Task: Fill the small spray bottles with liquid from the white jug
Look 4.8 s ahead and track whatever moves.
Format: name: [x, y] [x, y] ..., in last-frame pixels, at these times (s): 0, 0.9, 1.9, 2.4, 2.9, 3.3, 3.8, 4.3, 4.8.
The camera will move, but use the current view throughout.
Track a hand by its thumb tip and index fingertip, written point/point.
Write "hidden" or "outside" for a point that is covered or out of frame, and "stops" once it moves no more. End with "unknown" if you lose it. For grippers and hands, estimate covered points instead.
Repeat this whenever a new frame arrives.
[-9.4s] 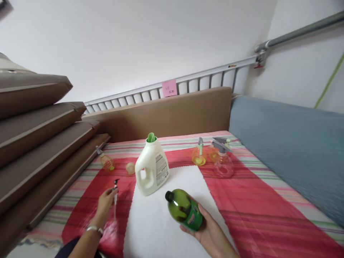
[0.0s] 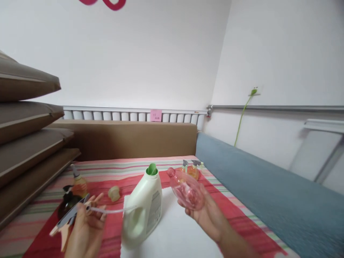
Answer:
pink spray bottle: [187, 190] [174, 165] [171, 161] [171, 160] [172, 159] [171, 157] [171, 156] [170, 154] [168, 153]
gray and peach spray head: [70, 218] [87, 205] [85, 203] [84, 202] stops
left hand: [85, 199]/[95, 196] [102, 199]/[103, 196] [100, 199]/[102, 196] stops
right hand: [196, 183]/[187, 184] [181, 156]/[178, 159] [177, 152]/[176, 151] unknown

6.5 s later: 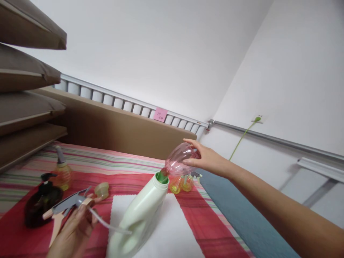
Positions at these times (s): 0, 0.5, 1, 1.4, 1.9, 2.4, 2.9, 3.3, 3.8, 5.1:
pink spray bottle: [181, 160] [188, 223] outside outside outside outside outside outside outside outside
gray and peach spray head: [68, 205] [58, 228] outside outside [176, 257] [166, 252] outside outside outside outside
left hand: [91, 204]/[92, 197] [92, 218]/[93, 206] [157, 244]/[145, 217] outside/[191, 244] outside/[188, 251] outside/[177, 241] outside/[178, 253] outside outside/[165, 249] outside/[170, 254]
right hand: [183, 159]/[183, 138] [204, 210]/[187, 207] [220, 256]/[195, 242] outside/[192, 251] outside outside outside outside outside outside

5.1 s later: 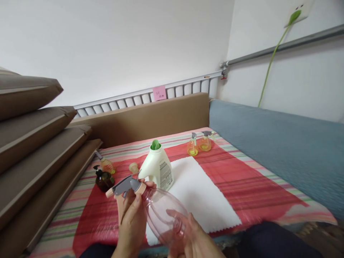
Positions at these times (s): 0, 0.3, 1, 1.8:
gray and peach spray head: [125, 187] [130, 189] [128, 192] [122, 194]
left hand: [140, 191]/[141, 183] [143, 196]/[143, 186] [141, 199]/[139, 188] [137, 198]/[139, 188]
right hand: [189, 208]/[166, 214] [181, 205]/[164, 232] [183, 212]/[165, 211] [188, 218]/[171, 211]

